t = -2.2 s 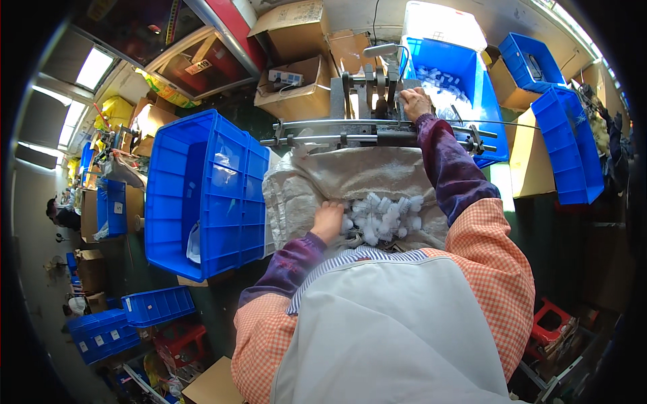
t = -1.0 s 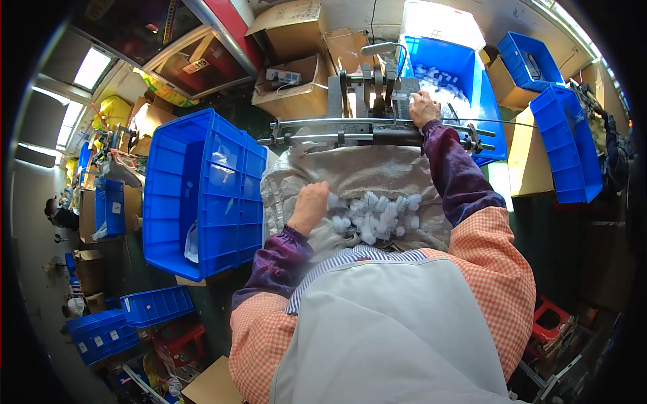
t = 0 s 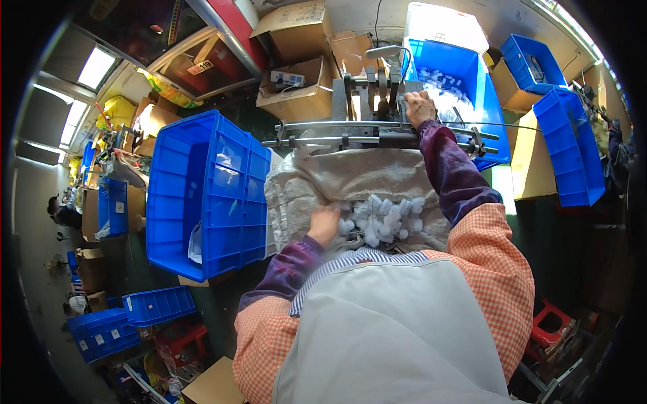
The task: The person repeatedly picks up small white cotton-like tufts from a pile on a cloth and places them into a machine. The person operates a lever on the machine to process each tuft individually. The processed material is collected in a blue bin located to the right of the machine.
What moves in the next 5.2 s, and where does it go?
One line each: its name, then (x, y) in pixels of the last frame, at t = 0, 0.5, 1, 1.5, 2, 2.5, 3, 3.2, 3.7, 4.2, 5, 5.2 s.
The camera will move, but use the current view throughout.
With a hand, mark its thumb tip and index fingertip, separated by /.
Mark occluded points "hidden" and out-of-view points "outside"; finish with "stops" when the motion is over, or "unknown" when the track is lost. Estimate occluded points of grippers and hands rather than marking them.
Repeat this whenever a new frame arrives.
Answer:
black sliding machine handle: (400, 141) (400, 141) (384, 141) (399, 141) (399, 141) (399, 141) (399, 141) (399, 141) (392, 141) (390, 141) (400, 141) (400, 141)
small white tuft: hidden hidden hidden (340, 192) (379, 164) (405, 104) (403, 103) (402, 102) (404, 106) (403, 106) hidden hidden
small white tuft: hidden hidden hidden hidden hidden hidden hidden hidden (358, 208) (344, 205) (386, 144) (408, 107)
left hand: (335, 220)/(334, 216) (331, 218)/(332, 215) (324, 203)/(325, 201) (335, 190)/(336, 184) (371, 167)/(373, 157) (347, 228)/(344, 221) (350, 230)/(356, 219) (352, 231)/(359, 220) (354, 220)/(355, 216) (341, 202)/(343, 196) (369, 175)/(364, 163) (354, 226)/(351, 212)
right hand: (407, 102)/(407, 99) (404, 100)/(407, 97) (398, 108)/(402, 102) (414, 107)/(415, 101) (400, 144)/(393, 132) (407, 102)/(407, 99) (404, 101)/(406, 99) (404, 101)/(405, 98) (405, 109)/(409, 103) (405, 108)/(408, 103) (396, 144)/(387, 137) (410, 105)/(409, 102)

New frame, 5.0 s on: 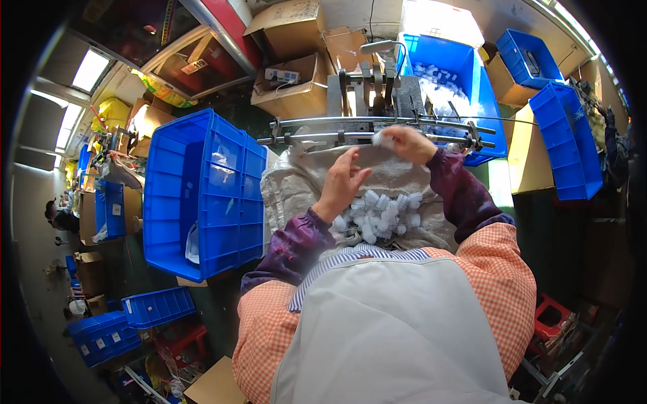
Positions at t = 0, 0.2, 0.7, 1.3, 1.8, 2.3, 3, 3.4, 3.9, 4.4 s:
black sliding machine handle: (393, 137) (393, 137) (393, 137) (393, 137) (367, 136) (396, 136) stops
small white tuft: (381, 139) (403, 101) (398, 99) (405, 98) (382, 100) hidden hidden hidden hidden hidden
small white tuft: hidden hidden hidden hidden (351, 192) (372, 184) (405, 104) (398, 99) stops
left hand: (365, 171)/(359, 159) (351, 222)/(347, 208) (348, 229)/(346, 224) (351, 229)/(350, 226) (334, 208)/(332, 207) (354, 195)/(357, 202) (367, 187)/(360, 179) (349, 203)/(349, 197) (350, 197)/(344, 179) (350, 194)/(345, 178)
right hand: (391, 139)/(381, 132) (404, 100)/(404, 97) (399, 96)/(400, 93) (406, 100)/(410, 95) (385, 102)/(388, 96) (422, 97)/(422, 92) (404, 105)/(402, 100) (400, 97)/(402, 93) stops

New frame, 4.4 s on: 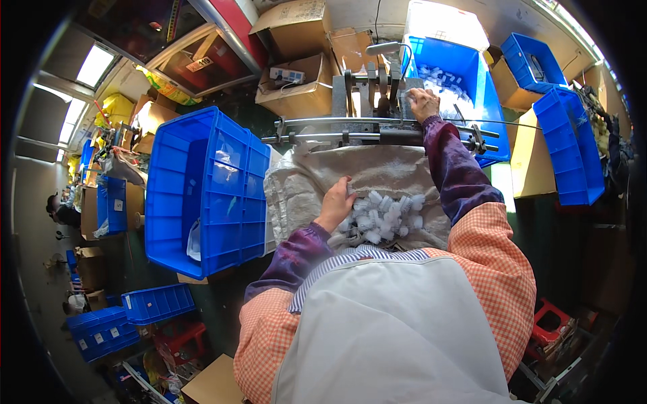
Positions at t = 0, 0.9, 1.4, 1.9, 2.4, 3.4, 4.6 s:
black sliding machine handle: (401, 137) (401, 137) (401, 137) (400, 137) (386, 137) (401, 138) (374, 137)
small white tuft: hidden hidden hidden (344, 185) (345, 180) (410, 104) (390, 101)
small white tuft: hidden hidden hidden hidden hidden (376, 197) (361, 181)
left hand: (354, 194)/(349, 178) (354, 197)/(349, 181) (354, 198)/(348, 182) (351, 189)/(346, 177) (350, 181)/(348, 171) (380, 218)/(381, 199) (364, 181)/(356, 176)
right hand: (408, 99)/(409, 93) (407, 97)/(406, 94) (406, 97)/(406, 94) (410, 106)/(415, 100) (402, 105)/(405, 98) (409, 104)/(409, 100) (393, 104)/(397, 99)

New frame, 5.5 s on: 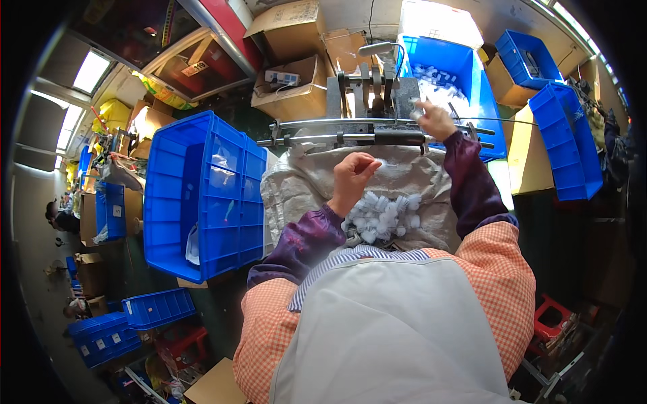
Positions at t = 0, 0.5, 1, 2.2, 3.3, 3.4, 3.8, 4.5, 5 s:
small white tuft: (384, 165) (407, 101) (404, 99) (402, 97) hidden hidden (402, 130) (417, 98) hidden
left hand: (380, 164)/(376, 161) (369, 207)/(373, 197) (367, 207)/(373, 198) (374, 208)/(373, 194) (394, 155)/(385, 143) (390, 147)/(382, 139) (392, 122)/(388, 129) (390, 152)/(383, 143) (389, 153)/(382, 143)
right hand: (417, 118)/(417, 107) (412, 100)/(410, 96) (403, 96)/(404, 94) (402, 96)/(402, 94) (409, 96)/(405, 93) (410, 97)/(409, 93) (403, 131)/(405, 121) (416, 101)/(416, 97) (405, 98)/(407, 95)

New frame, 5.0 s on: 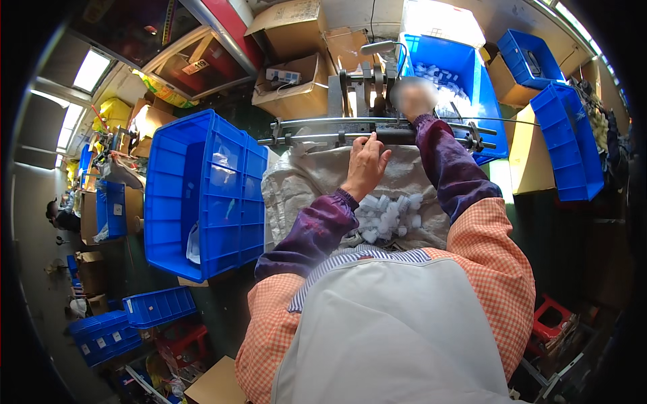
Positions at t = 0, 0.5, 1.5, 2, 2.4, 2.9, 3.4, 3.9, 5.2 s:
small white tuft: hidden hidden (402, 94) (402, 97) (401, 99) (251, 178) hidden hidden hidden
small white tuft: hidden hidden hidden hidden hidden (372, 170) (396, 183) (394, 174) (402, 99)
left hand: (387, 153)/(380, 143) (388, 153)/(380, 143) (388, 153)/(380, 146) (388, 155)/(379, 142) (378, 144)/(371, 135) (251, 181)/(243, 176) (332, 201)/(330, 191) (325, 207)/(329, 202) (374, 219)/(375, 206)
right hand: (403, 97)/(404, 93) (404, 96)/(404, 93) (402, 94)/(401, 92) (402, 95)/(401, 92) (400, 103)/(402, 99) (371, 169)/(366, 146) (398, 185)/(389, 177) (398, 180)/(388, 171) (404, 98)/(405, 94)

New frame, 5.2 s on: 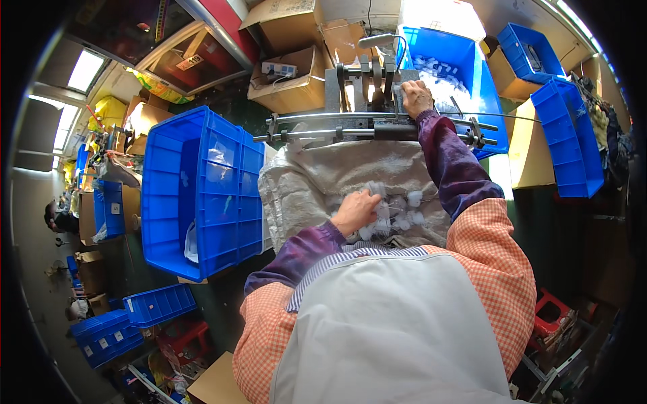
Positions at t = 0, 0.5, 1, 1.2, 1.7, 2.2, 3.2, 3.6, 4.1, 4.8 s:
black sliding machine handle: (397, 133) (397, 133) (397, 133) (392, 132) (383, 132) (397, 132) stops
small white tuft: (400, 93) (400, 92) (408, 96) (404, 97) (396, 96) (436, 86) hidden hidden hidden hidden
small white tuft: hidden (355, 180) (355, 182) (357, 183) (344, 175) (364, 171) (398, 92) (398, 91) (408, 95) (412, 93)
small white tuft: hidden (375, 182) (375, 182) (375, 182) (375, 182) (375, 182) (375, 182) (380, 183) (387, 170) (379, 164)
left hand: (372, 215)/(373, 203) (353, 189)/(341, 168) (344, 182)/(344, 174) (338, 178)/(342, 170) (336, 171)/(338, 165) (357, 168)/(360, 164) (367, 186)/(371, 179) (374, 188)/(377, 178) (378, 181)/(386, 171) (370, 164)/(372, 158)
right hand: (403, 92)/(403, 88) (399, 90)/(400, 86) (408, 95)/(413, 89) (402, 97)/(408, 93) (398, 97)/(401, 91) (439, 87)/(442, 80) (401, 90)/(401, 87) (398, 90)/(400, 87) (406, 97)/(411, 92) (412, 96)/(412, 89)

